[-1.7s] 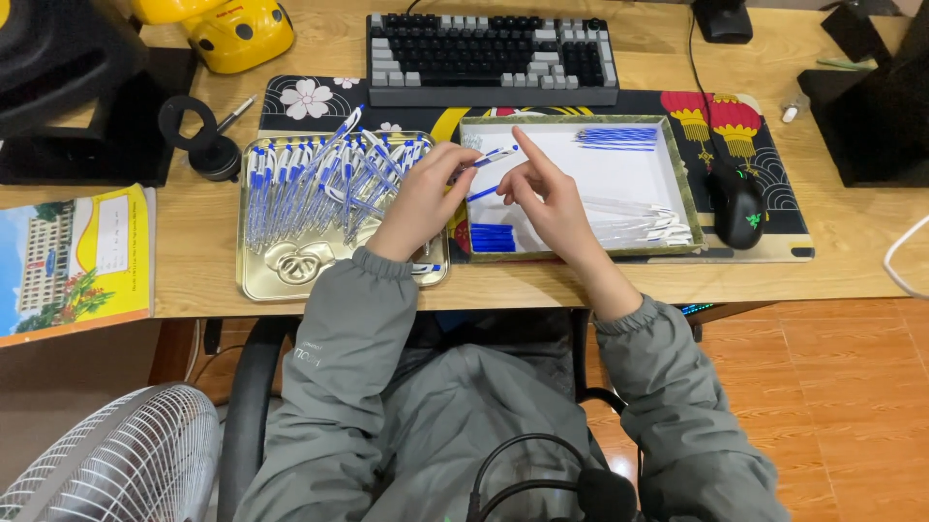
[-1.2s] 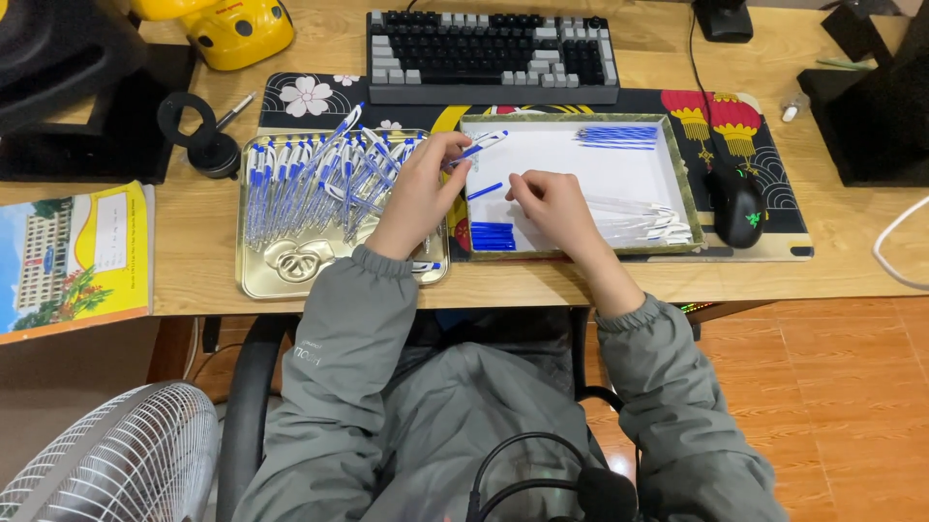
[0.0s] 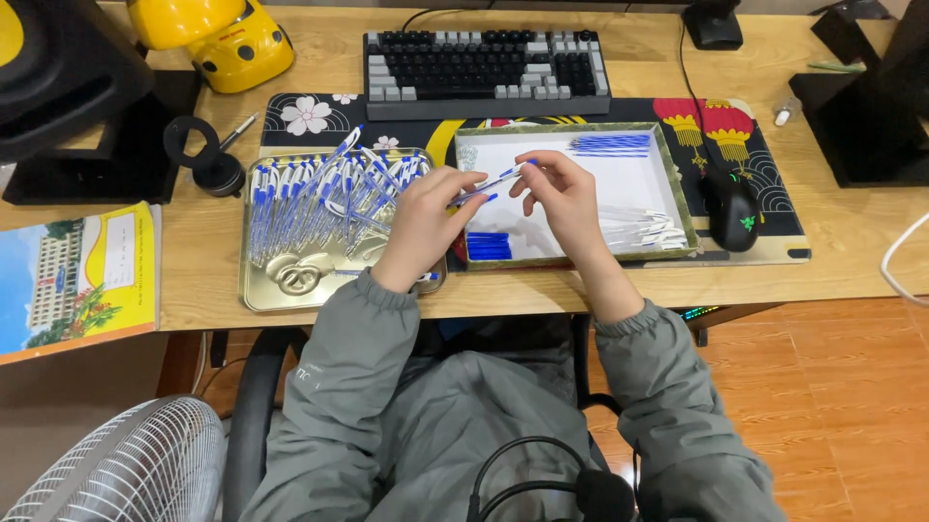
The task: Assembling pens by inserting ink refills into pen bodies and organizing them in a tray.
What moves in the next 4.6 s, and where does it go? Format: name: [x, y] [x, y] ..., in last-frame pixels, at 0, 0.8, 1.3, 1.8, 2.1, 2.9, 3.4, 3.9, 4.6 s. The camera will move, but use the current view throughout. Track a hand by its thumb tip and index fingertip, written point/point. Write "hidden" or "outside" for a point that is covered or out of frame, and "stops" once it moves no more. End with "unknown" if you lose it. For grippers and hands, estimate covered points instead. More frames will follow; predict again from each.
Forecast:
clear pen with white clip: [479, 188] [504, 210] [486, 218] [415, 208] stops
blue pen plunger: [517, 170] [544, 186] [523, 192] hidden hidden hidden hidden hidden hidden
left hand: [484, 198]/[488, 178] [489, 229]/[489, 215] [473, 240]/[468, 229] [311, 240]/[295, 234] [390, 300]/[372, 290] [386, 288]/[362, 290] [380, 288]/[357, 289] [382, 290]/[361, 289] [510, 286]/[512, 259]
right hand: [526, 168]/[519, 157] [522, 198]/[533, 165] [508, 213]/[504, 190] [529, 196]/[521, 176] [552, 195]/[540, 190] [531, 265]/[539, 259] [539, 266]/[547, 257] [537, 265]/[549, 259] [610, 219]/[610, 209]

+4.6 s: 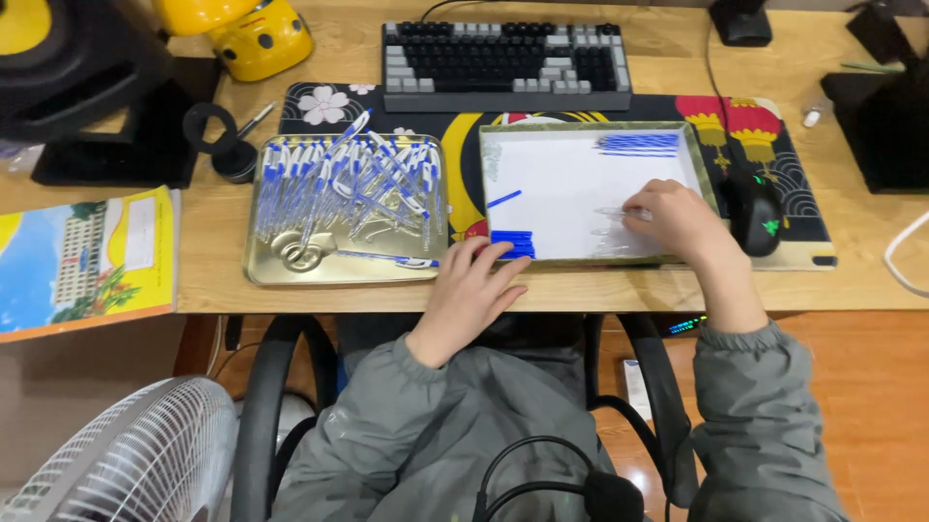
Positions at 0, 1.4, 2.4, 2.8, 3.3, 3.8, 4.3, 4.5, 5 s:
clear pen with white clip: [649, 215] [446, 216] [440, 213] [450, 196] [446, 205] [457, 212] [464, 205] stops
thin blue ink refill: hidden hidden hidden hidden hidden hidden hidden [632, 154] [596, 143]
small metal spring: hidden hidden hidden hidden [519, 169] [501, 186] hidden hidden hidden
left hand: [522, 285]/[526, 258] [448, 217]/[448, 208] [463, 207]/[460, 184] [459, 192]/[460, 160] [473, 203]/[474, 182] [478, 209]/[482, 191] stops
right hand: [627, 221]/[628, 210] [607, 166]/[602, 162] [519, 176]/[504, 173] [507, 175]/[496, 173] [527, 173]/[521, 163] [509, 184]/[505, 174] [620, 161]/[621, 153] [622, 156]/[621, 157] [595, 161]/[592, 142]

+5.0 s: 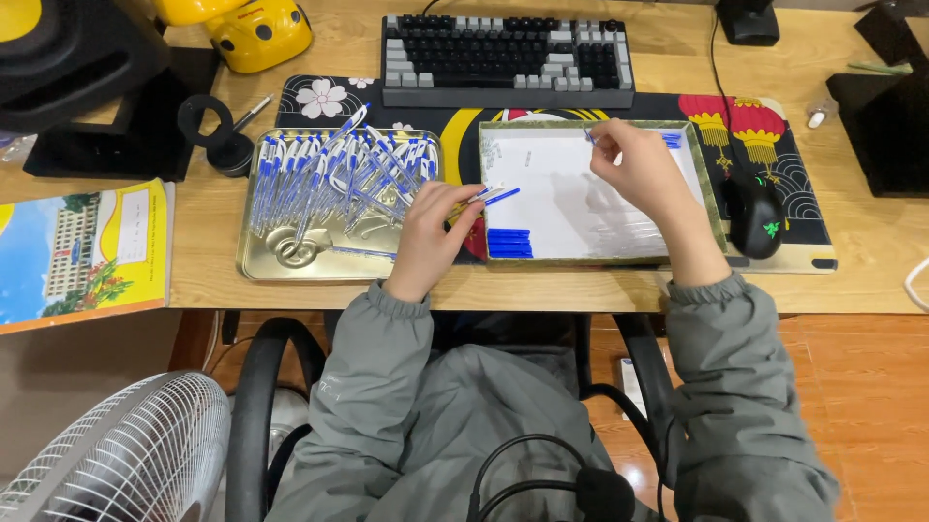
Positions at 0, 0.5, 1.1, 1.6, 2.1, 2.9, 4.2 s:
blue pen plunger: [502, 197] [502, 197] [502, 197] [502, 197] [502, 197] [536, 202] [520, 198]
thin blue ink refill: [598, 141] [585, 162] [591, 141] [541, 163] hidden hidden hidden
right hand: [597, 159]/[594, 140] [584, 160]/[579, 144] [574, 155]/[570, 147] [514, 181]/[512, 174] [522, 197]/[514, 191] [533, 210]/[524, 202] [522, 203]/[514, 194]

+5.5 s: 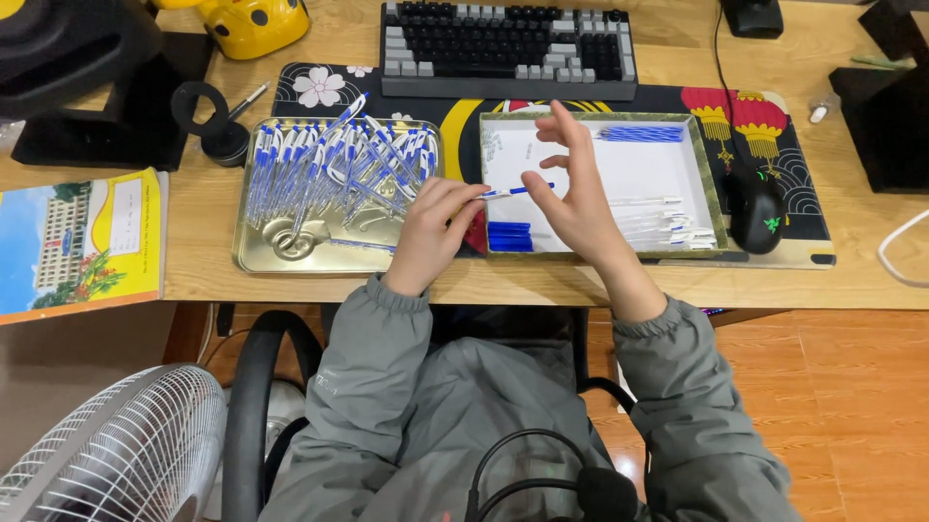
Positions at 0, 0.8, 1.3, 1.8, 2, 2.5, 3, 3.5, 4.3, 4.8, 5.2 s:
clear pen with white clip: [464, 199] [460, 193] [450, 183] [435, 185] [429, 178] [428, 178] [434, 182] [432, 185] [439, 205] [418, 181] [389, 173]
blue pen plunger: [528, 188] [490, 184] [470, 162] hidden hidden hidden hidden hidden hidden hidden hidden
black wired computer mouse: [756, 212] [748, 198] [744, 191] [740, 190] [751, 186] [750, 186] [746, 187] [743, 193] [743, 195] [742, 198] [747, 211]
left hand: [479, 202]/[487, 188] [473, 199]/[474, 179] [454, 190]/[457, 155] [437, 188]/[440, 163] [431, 187]/[422, 151] [430, 189]/[405, 146] [439, 189]/[433, 158] [437, 187]/[421, 149] [434, 188]/[404, 149] [425, 183]/[383, 139] [397, 174]/[379, 122]
right hand: [527, 171]/[556, 102] [762, 138]/[760, 138] [732, 193]/[763, 167] [726, 193]/[750, 163] [735, 192]/[767, 166] [735, 193]/[765, 168] [732, 189]/[762, 159] [731, 192]/[748, 171] [731, 192]/[746, 171] [723, 177]/[717, 171] [719, 180]/[710, 176]

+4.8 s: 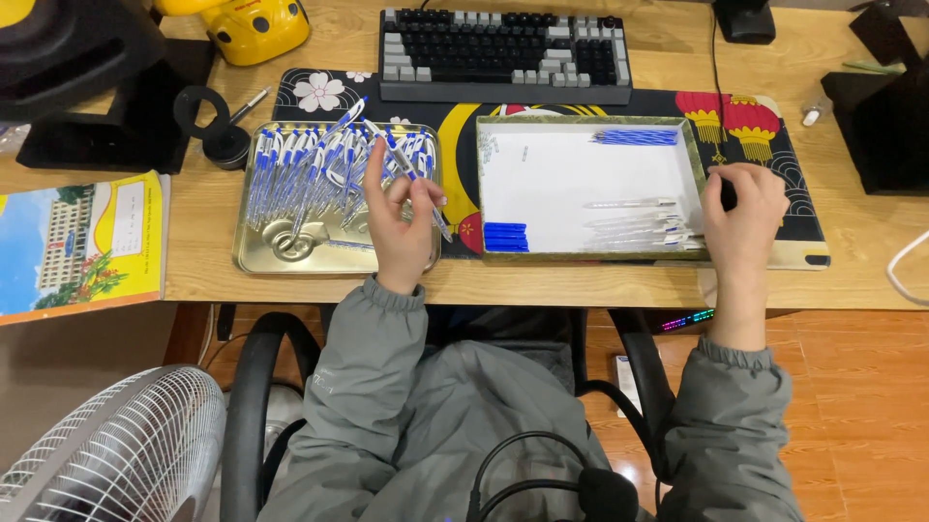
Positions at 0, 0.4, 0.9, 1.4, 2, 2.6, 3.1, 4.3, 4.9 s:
clear pen with white clip: [415, 183] [386, 175] hidden hidden hidden hidden hidden hidden hidden
clear pen with white clip: [630, 203] [630, 203] [628, 204] [495, 163] [450, 188] [465, 191] stops
small metal spring: [525, 154] [525, 154] [525, 154] hidden hidden [533, 169] [518, 172] [506, 171] [506, 171]
left hand: [421, 184]/[380, 141] [394, 176]/[377, 126] [456, 180]/[458, 148] [485, 196]/[494, 181] [470, 190]/[468, 189] [478, 198]/[477, 182] stops
right hand: [715, 179]/[709, 173] [711, 182]/[702, 178] [611, 206]/[609, 200] [522, 187]/[523, 178] [533, 176]/[518, 162] [537, 176]/[528, 165] [528, 166]/[524, 159] [514, 168]/[510, 160] [515, 166]/[510, 159]

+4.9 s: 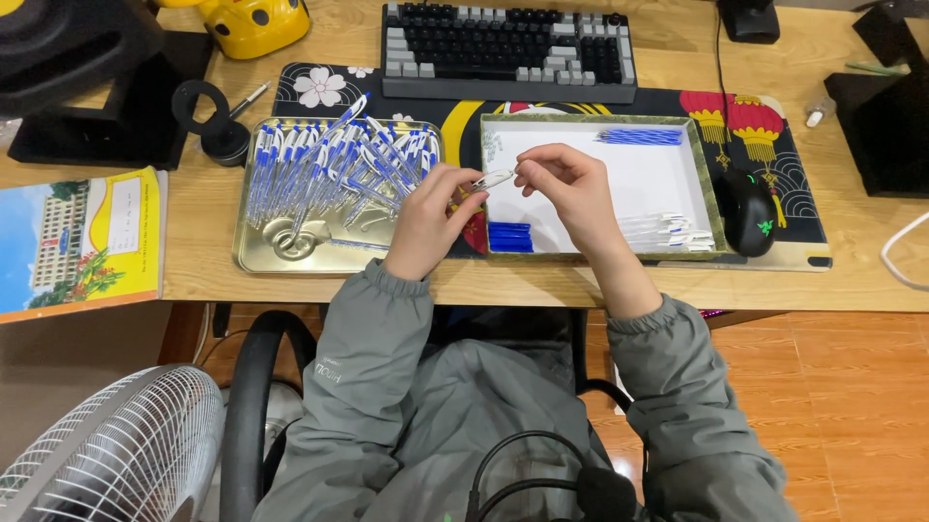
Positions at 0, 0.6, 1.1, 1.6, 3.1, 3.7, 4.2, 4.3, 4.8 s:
blue pen plunger: hidden hidden hidden hidden hidden [510, 224] [505, 205] [510, 197] [575, 165]
thin blue ink refill: hidden hidden hidden [645, 127] [554, 155] hidden hidden hidden hidden
right hand: [524, 166]/[519, 159] [524, 167]/[518, 156] [637, 138]/[634, 131] [657, 135]/[652, 129] [516, 186]/[513, 178] [523, 229]/[522, 220] [511, 208]/[507, 200] [514, 202]/[506, 189] [564, 172]/[566, 159]

